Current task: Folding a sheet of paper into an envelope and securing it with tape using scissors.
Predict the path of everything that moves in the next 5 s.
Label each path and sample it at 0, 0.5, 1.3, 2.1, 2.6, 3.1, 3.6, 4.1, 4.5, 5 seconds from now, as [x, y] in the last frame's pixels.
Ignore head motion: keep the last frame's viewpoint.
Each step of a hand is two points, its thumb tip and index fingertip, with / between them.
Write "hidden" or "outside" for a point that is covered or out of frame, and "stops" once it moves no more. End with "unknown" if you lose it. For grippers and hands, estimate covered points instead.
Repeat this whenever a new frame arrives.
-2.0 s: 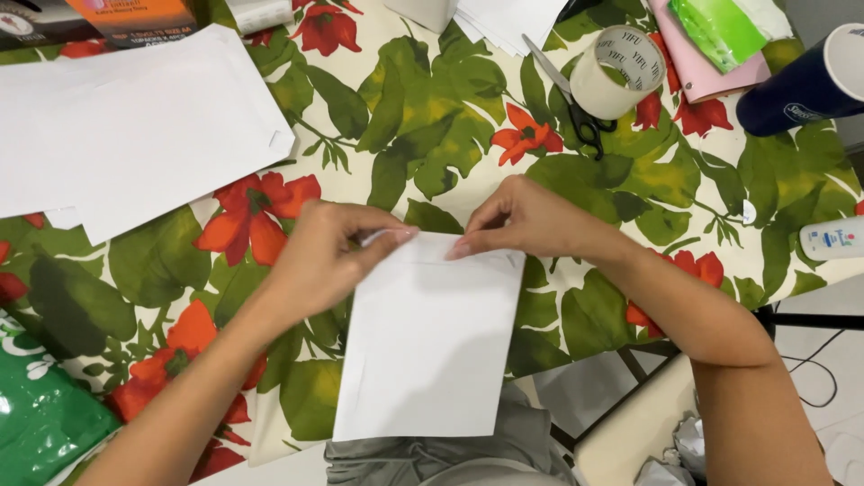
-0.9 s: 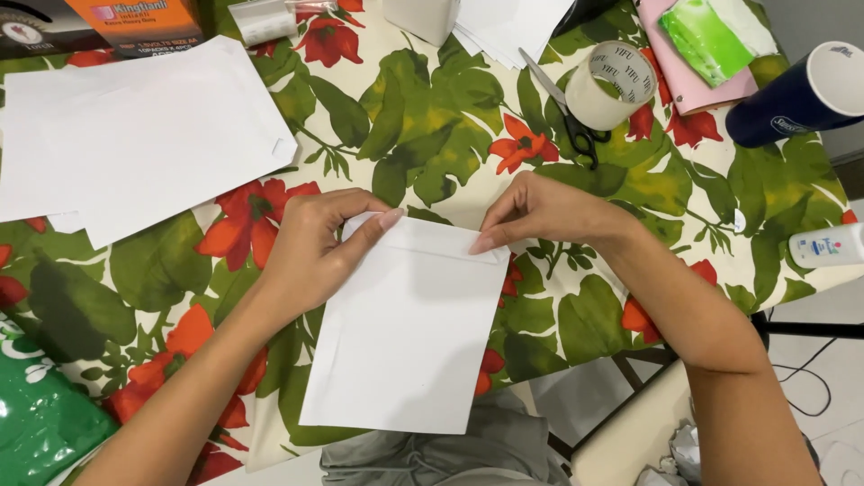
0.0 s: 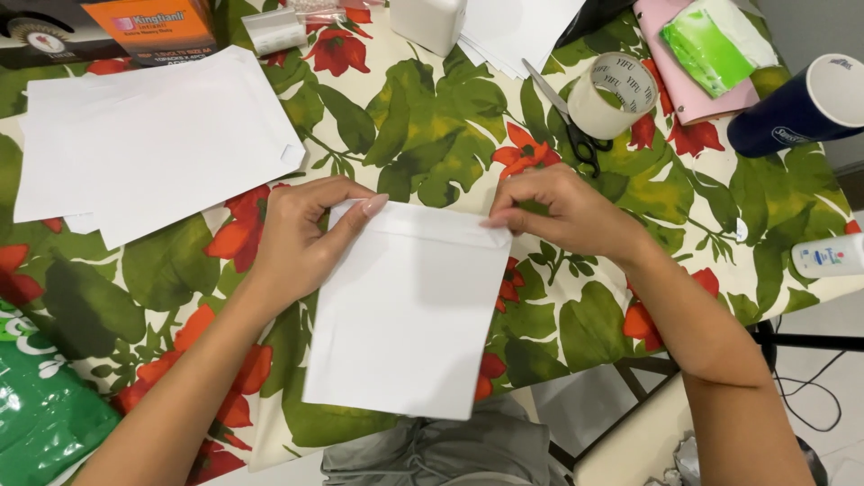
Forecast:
white paper envelope: [408, 308] [448, 319] [448, 279] [452, 267] stops
roll of clear tape: [613, 96] [613, 96] [617, 101] [513, 116] [541, 169] [610, 119] [548, 134] [490, 132] [438, 129] [413, 141]
black-handled scissors: [568, 121] [568, 121] [568, 121] [568, 121] [568, 121] [568, 121] [568, 121] [568, 108] [570, 120] [596, 109]
left hand: [371, 200]/[383, 209] [402, 225]/[415, 230] [378, 202]/[359, 163] [390, 203]/[386, 173] [513, 197]/[489, 88] [566, 95]/[558, 72] [567, 64]/[570, 49] [498, 93]/[504, 61] [450, 46]/[458, 34] [402, 14]/[455, 41]
right hand: [488, 221]/[496, 234] [456, 244]/[467, 244] [586, 87]/[578, 55] [524, 162]/[530, 150] [508, 210]/[521, 196] [554, 174]/[556, 164] [530, 137]/[531, 136] [565, 140]/[569, 105] [591, 161]/[593, 122] [633, 157]/[615, 115]

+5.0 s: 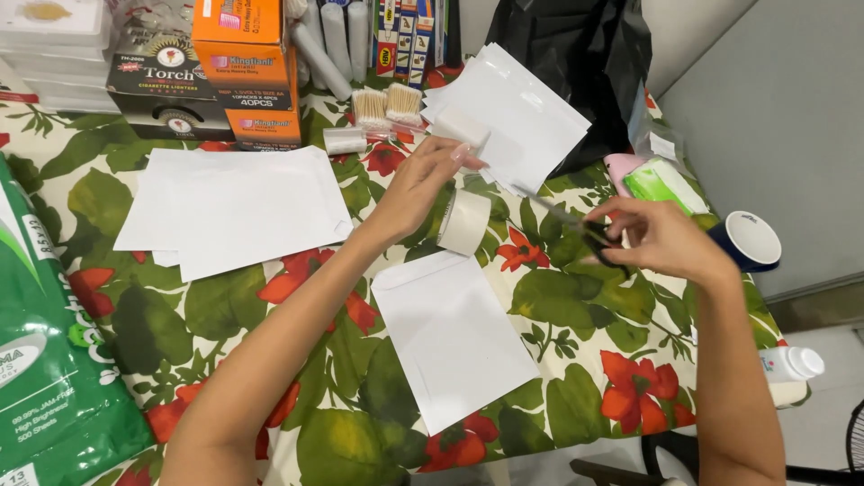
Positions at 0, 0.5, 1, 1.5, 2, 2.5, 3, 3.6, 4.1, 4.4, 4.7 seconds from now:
roll of clear tape: [464, 221] [461, 226] [457, 225] [451, 225] [455, 231] [456, 229] [435, 222] [422, 216] stops
black-handled scissors: [575, 223] [544, 194] [539, 196] [538, 195] [539, 196] [540, 193] [542, 182] [499, 190] [489, 193] stops
strip of clear tape: hidden hidden hidden hidden hidden [473, 155] [467, 151] [441, 136] hidden hidden hidden
left hand: [460, 150]/[486, 168] [448, 139]/[484, 181] [433, 130]/[479, 174] [430, 127]/[476, 176] [465, 195]/[477, 170] [463, 190]/[470, 155] [459, 176]/[462, 140] [430, 152]/[439, 124] [421, 147]/[431, 124] [418, 148]/[428, 127] [414, 144]/[426, 124]
right hand: [601, 258]/[588, 227] [572, 231]/[549, 189] [578, 219]/[547, 191] [574, 215]/[548, 189] [573, 216]/[549, 186] [575, 215]/[550, 183] [565, 226]/[554, 170] [525, 228]/[507, 179] [514, 230]/[502, 184] [512, 228]/[499, 186] [524, 224]/[503, 188]

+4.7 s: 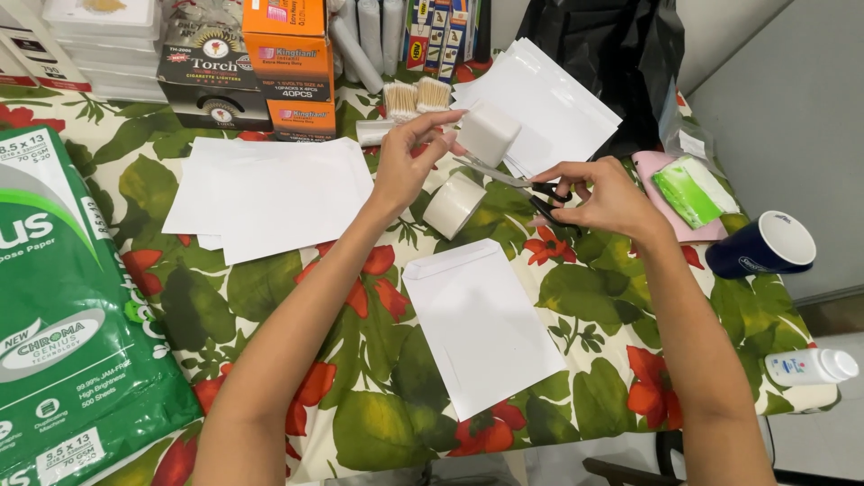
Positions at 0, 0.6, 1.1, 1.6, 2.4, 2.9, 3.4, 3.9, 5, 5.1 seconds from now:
white paper envelope: [482, 327] [482, 327] [482, 327] [482, 327] [482, 327] [482, 327] [482, 327] [482, 327] [510, 317] [509, 317]
roll of clear tape: [454, 207] [456, 209] [457, 210] [453, 215] [468, 205] [554, 209] [578, 213] stops
black-handled scissors: [525, 186] [531, 188] [529, 182] [547, 204] [548, 188] stops
strip of clear tape: hidden hidden [468, 160] [472, 163] [485, 153] [495, 147] [549, 178] [525, 185] [472, 250] [470, 250]
left hand: [452, 134]/[464, 115] [454, 135]/[466, 116] [481, 203]/[449, 112] [478, 208]/[449, 116] [484, 203]/[447, 114] [436, 127]/[458, 95] [481, 156]/[520, 128] [446, 186]/[480, 162] [466, 330]/[458, 258] [466, 328]/[457, 256]
right hand: [556, 216]/[536, 180] [568, 216]/[546, 186] [561, 210]/[542, 177] [569, 240]/[569, 207] [472, 240]/[473, 227] [556, 230]/[549, 222] [574, 177]/[566, 168] [558, 180]/[553, 173] [484, 244]/[487, 245] [482, 244]/[484, 244]

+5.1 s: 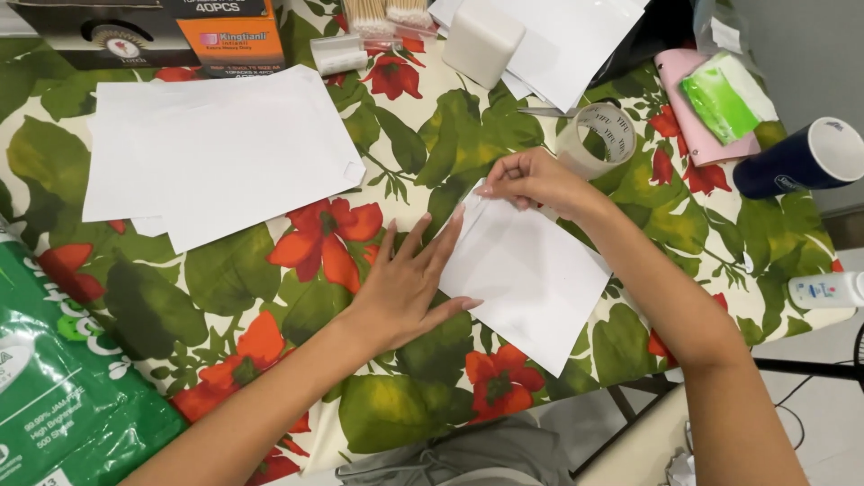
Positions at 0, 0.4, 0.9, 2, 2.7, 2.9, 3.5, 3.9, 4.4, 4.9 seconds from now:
strip of clear tape: [473, 205] [476, 203] [475, 207] [481, 216] [481, 220] [478, 222] [479, 228] [470, 218] stops
left hand: [476, 302]/[459, 216] [477, 302]/[459, 215] [478, 302]/[458, 216] [458, 250]/[443, 179] [465, 246]/[466, 153] [464, 246]/[465, 153] [464, 246]/[464, 152] [454, 236]/[460, 151] stops
right hand: [485, 194]/[487, 193] [488, 197]/[490, 192] [484, 205]/[487, 196] [490, 212]/[486, 208] [490, 219]/[495, 225] [488, 222]/[494, 229] [490, 247]/[497, 250] [487, 208]/[490, 195] [480, 213]/[484, 199] [479, 213]/[486, 201]

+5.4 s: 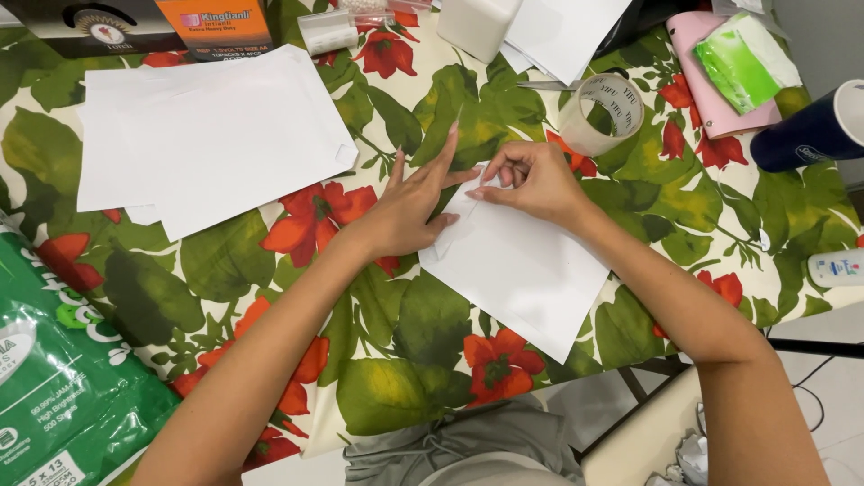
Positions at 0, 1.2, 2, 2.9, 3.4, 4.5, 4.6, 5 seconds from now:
white paper envelope: [513, 263] [512, 261] [514, 263] [549, 225] [549, 225] [550, 211] stops
strip of clear tape: [456, 111] hidden hidden [496, 136] [471, 206] [468, 225] stops
left hand: [452, 220]/[455, 130] [451, 219]/[454, 129] [454, 220]/[454, 131] [440, 174]/[485, 137] [432, 248]/[454, 218] [426, 273]/[458, 243] [434, 273]/[459, 244] [483, 297]/[477, 242]
right hand: [479, 196]/[487, 180] [464, 203]/[500, 158] [467, 206]/[498, 136] [505, 129]/[507, 122] [496, 206]/[497, 205] [473, 216]/[474, 214] stops

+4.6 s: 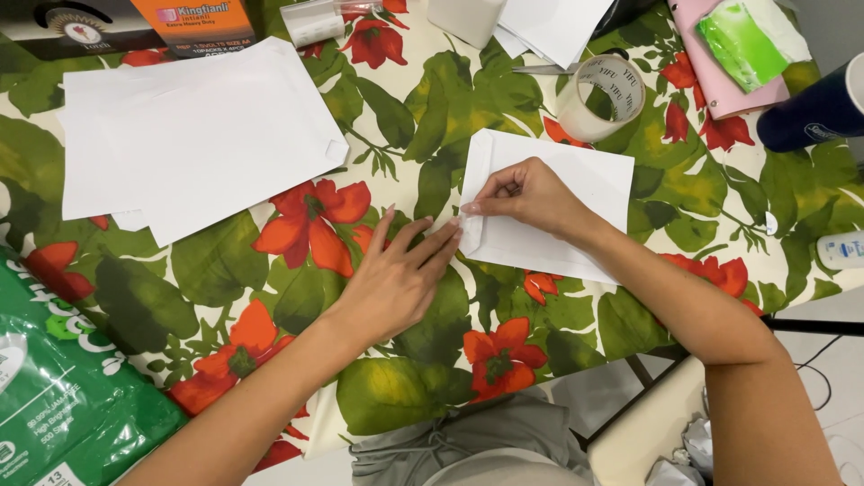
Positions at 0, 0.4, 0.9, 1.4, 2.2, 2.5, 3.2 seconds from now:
left hand: [430, 273]/[455, 242] [481, 297]/[473, 239] [481, 299]/[471, 240] [477, 300]/[469, 245] [472, 301]/[467, 246] [478, 307]/[476, 239] [443, 262]/[406, 184]
right hand: [467, 212]/[468, 210] [471, 215]/[472, 210] [474, 226]/[474, 210] [470, 224]/[475, 204] [467, 192]/[491, 120] [509, 164]/[513, 124] [592, 141]/[592, 104]

